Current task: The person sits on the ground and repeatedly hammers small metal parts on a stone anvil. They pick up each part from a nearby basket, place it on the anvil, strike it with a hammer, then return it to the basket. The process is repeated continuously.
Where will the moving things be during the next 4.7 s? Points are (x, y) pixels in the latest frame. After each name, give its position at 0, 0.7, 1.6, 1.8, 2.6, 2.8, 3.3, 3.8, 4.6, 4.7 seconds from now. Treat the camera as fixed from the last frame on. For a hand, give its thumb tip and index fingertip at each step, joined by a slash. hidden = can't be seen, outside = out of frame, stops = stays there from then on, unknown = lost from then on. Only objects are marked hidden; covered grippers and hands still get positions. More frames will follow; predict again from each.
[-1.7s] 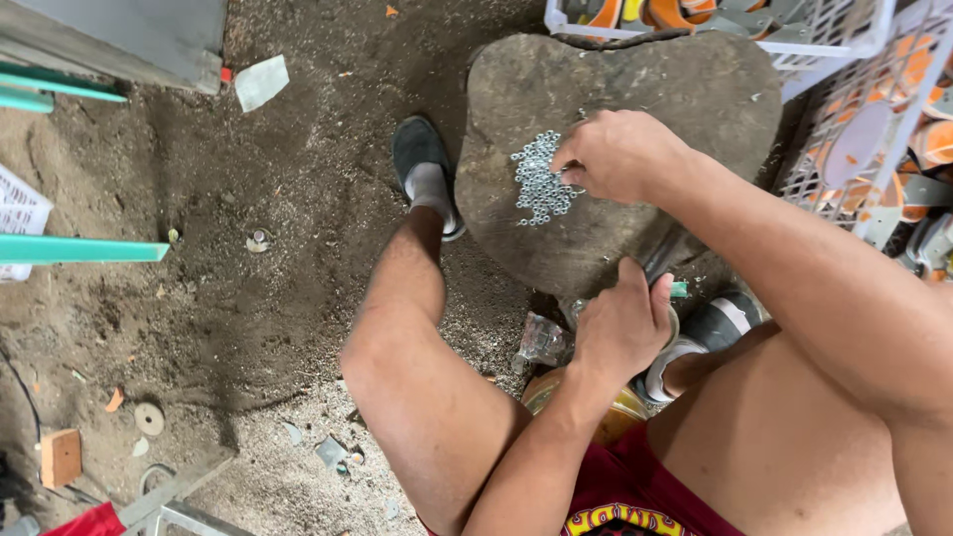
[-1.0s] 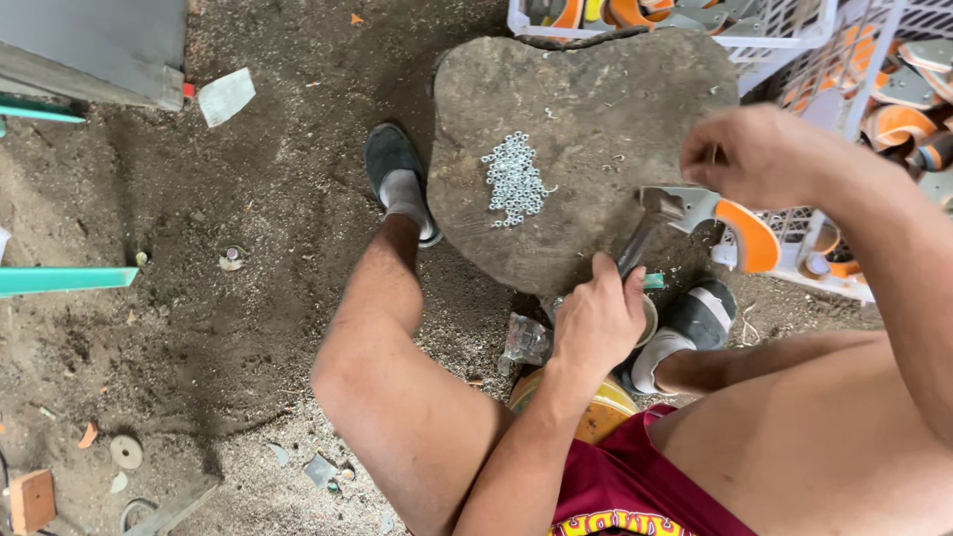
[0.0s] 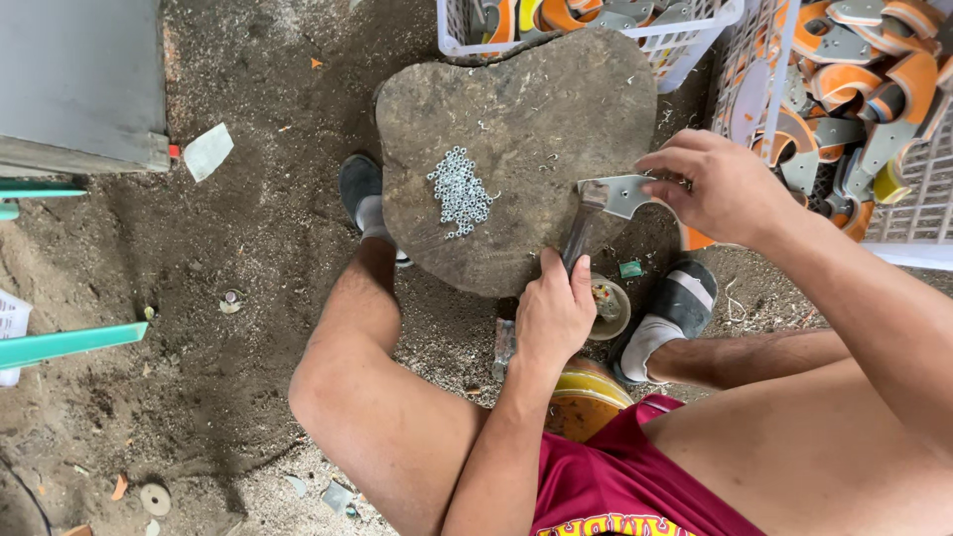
hammer: (581, 228) (609, 235) (565, 225) (563, 230) (560, 232) (558, 232) (558, 238) (555, 239) (580, 237) (554, 314)
orange hook with metal plate: (649, 194) (652, 188) (651, 190) (642, 188) (593, 208) (593, 208) (605, 209) (605, 211) (645, 195) (638, 198)
left hand: (584, 260)/(563, 266) (609, 260)/(591, 256) (574, 256)/(558, 260) (568, 257)/(549, 262) (564, 264)/(547, 279) (560, 263)/(546, 279) (564, 264)/(546, 273) (562, 266)/(547, 275) (589, 301)/(572, 280) (608, 293)/(587, 267)
right hand: (649, 194)/(643, 170) (663, 198)/(656, 173) (663, 197)/(661, 177) (654, 196)/(653, 175) (480, 170)/(477, 162) (493, 157)/(489, 148) (613, 206)/(605, 190) (603, 205)/(595, 192) (624, 222)/(626, 182) (625, 223)/(621, 181)

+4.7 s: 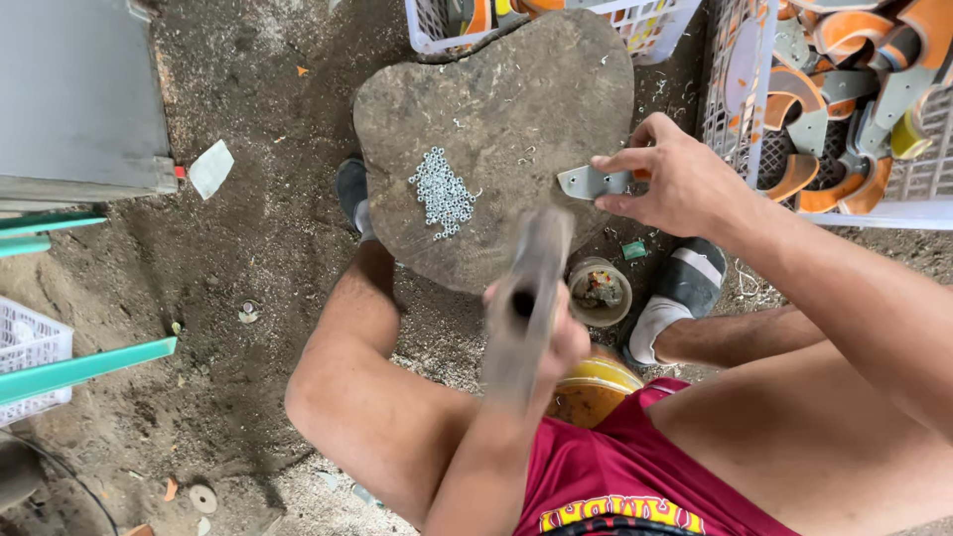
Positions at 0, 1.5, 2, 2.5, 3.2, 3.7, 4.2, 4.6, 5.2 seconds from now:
hammer: (526, 305) (537, 226) (537, 223) (542, 218) (541, 229) (544, 229) (542, 230) (551, 226) (557, 230)
orange hook with metal plate: hidden hidden hidden hidden (636, 175) (619, 182) (585, 192) (624, 191) (624, 191)
left hand: (577, 281)/(557, 256) (546, 248)/(536, 259) (550, 239)/(534, 247) (554, 240)/(540, 250) (550, 253)/(544, 266) (550, 258)/(541, 263) (549, 253)/(540, 264) (554, 256)/(540, 264) (560, 258)/(541, 264)
right hand: (606, 208)/(601, 165) outside (787, 73)/(772, 99) outside (651, 189)/(658, 165) (625, 184)/(625, 158) (588, 189)/(582, 178) (687, 144)/(694, 78) (580, 149)/(591, 129)

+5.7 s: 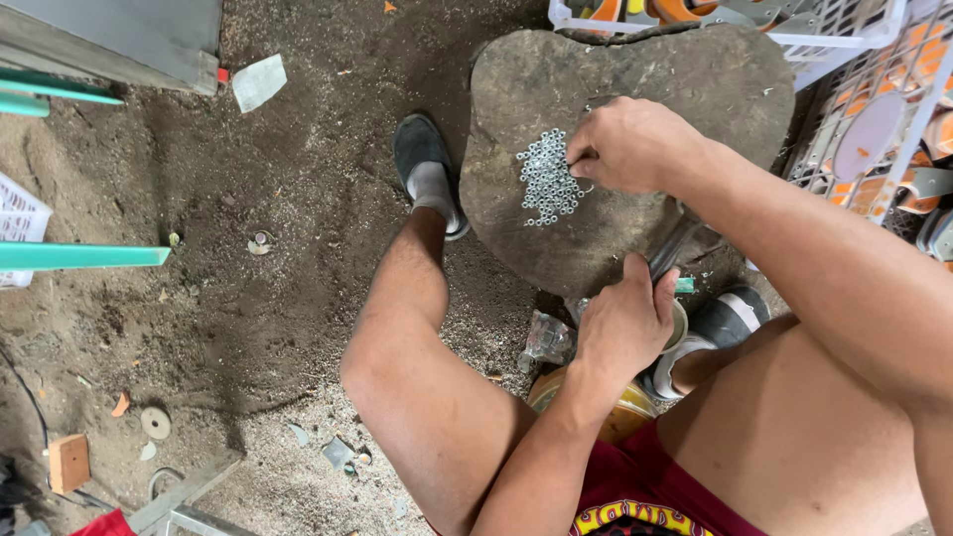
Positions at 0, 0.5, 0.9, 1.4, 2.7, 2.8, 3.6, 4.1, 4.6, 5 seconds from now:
hammer: (672, 247) (676, 244) (680, 242) (676, 239) (674, 337) (646, 351) (649, 232) stops
orange hook with metal plate: (709, 235) (709, 235) (726, 209) (716, 209) (705, 201) (700, 202) (711, 221) stops
left hand: (672, 273)/(643, 282) (673, 274)/(642, 278) (679, 273)/(650, 274) (676, 273)/(647, 275) (746, 351)/(736, 345) (739, 295)/(712, 293) (650, 264)/(625, 271) (654, 266)/(624, 277) (653, 264)/(622, 277) (652, 266)/(620, 267)
right hand: (581, 172)/(575, 164) (702, 143)/(704, 127) (753, 219)/(742, 200) (745, 221)/(737, 203) (770, 217)/(767, 190) (770, 220)/(762, 195) (741, 187)/(744, 158) (576, 131)/(562, 123) (585, 130)/(579, 124) (714, 205)/(706, 187)

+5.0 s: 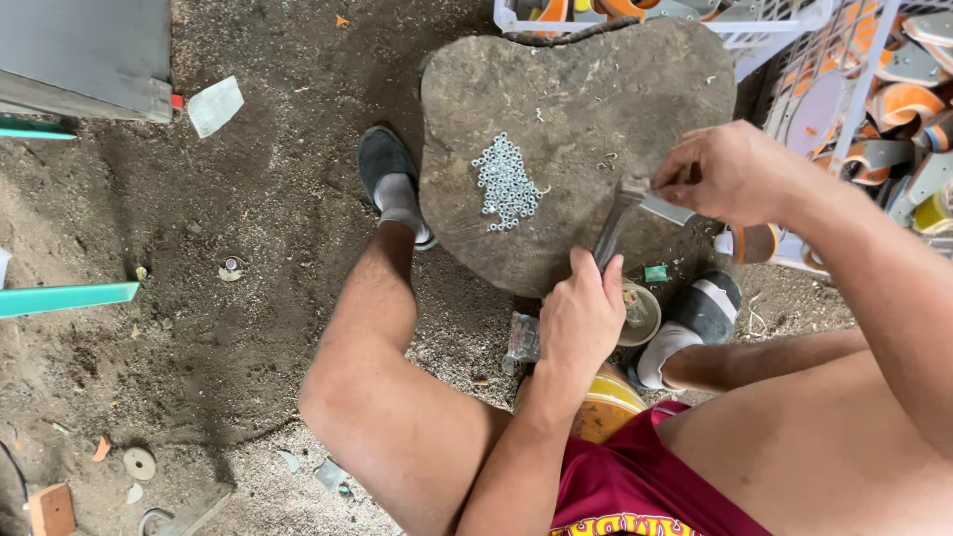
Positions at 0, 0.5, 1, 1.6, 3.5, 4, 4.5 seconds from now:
hammer: (614, 228) (610, 230) (607, 228) (604, 358) (610, 233) (599, 234) (597, 233)
orange hook with metal plate: (677, 210) (655, 208) (679, 198) (672, 204) hidden hidden hidden
left hand: (616, 260)/(587, 263) (617, 260)/(589, 264) (615, 260)/(589, 267) (702, 358)/(685, 346) (621, 259)/(598, 267) (612, 260)/(584, 263) (610, 258)/(583, 261)
right hand: (671, 195)/(662, 177) (662, 203)/(650, 187) (679, 225)/(684, 170) (697, 232)/(701, 179) (896, 10)/(914, 23) (810, 159)/(816, 156) (764, 165)/(775, 152)

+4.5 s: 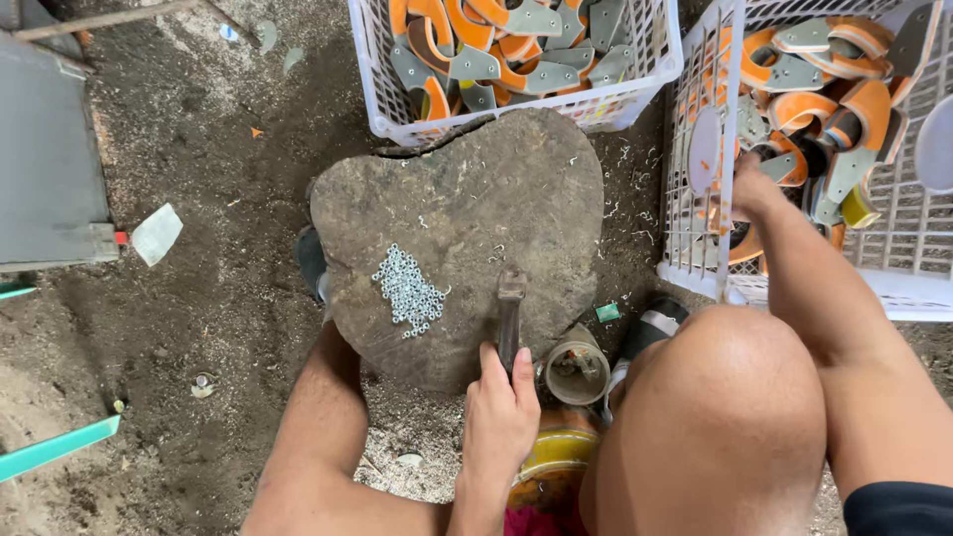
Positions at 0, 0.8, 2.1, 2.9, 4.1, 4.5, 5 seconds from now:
hammer: (509, 322) (516, 315) (530, 329) (527, 328) (528, 322) (526, 324) (481, 531)
orange hook with metal plate: hidden (804, 196) (561, 312) (561, 312) (577, 295) (594, 294) (592, 286)
left hand: (523, 350)/(504, 349) (529, 351)/(513, 348) (537, 361)/(518, 364) (533, 363)/(516, 368) (538, 359)/(520, 358) (535, 361)/(516, 359) (561, 474)/(550, 444)
right hand: (693, 185)/(703, 167) (809, 225)/(803, 218) (461, 273)/(445, 259) (461, 231)/(452, 224) (590, 290)/(580, 276) (601, 289)/(612, 259) (606, 293)/(609, 271)

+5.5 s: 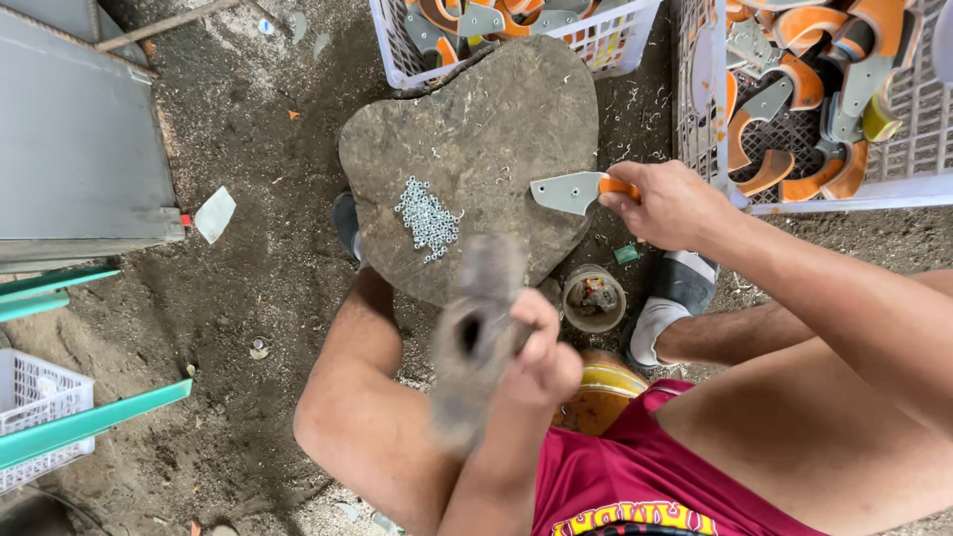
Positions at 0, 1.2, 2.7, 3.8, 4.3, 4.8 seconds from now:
hammer: (476, 339) (522, 238) (512, 242) (419, 389) (503, 251) (516, 243)
orange hook with metal plate: (594, 188) (555, 213) (567, 199) (582, 199) (598, 203) hidden
left hand: (550, 300)/(541, 285) (530, 268)/(517, 284) (524, 269)/(512, 280) (508, 326)/(506, 311) (520, 275)/(515, 288) (529, 267)/(522, 277)
right hand: (608, 200)/(613, 184) (434, 192)/(427, 185) (563, 211)/(554, 172) (574, 227)/(568, 179) (603, 219)/(570, 180) unknown

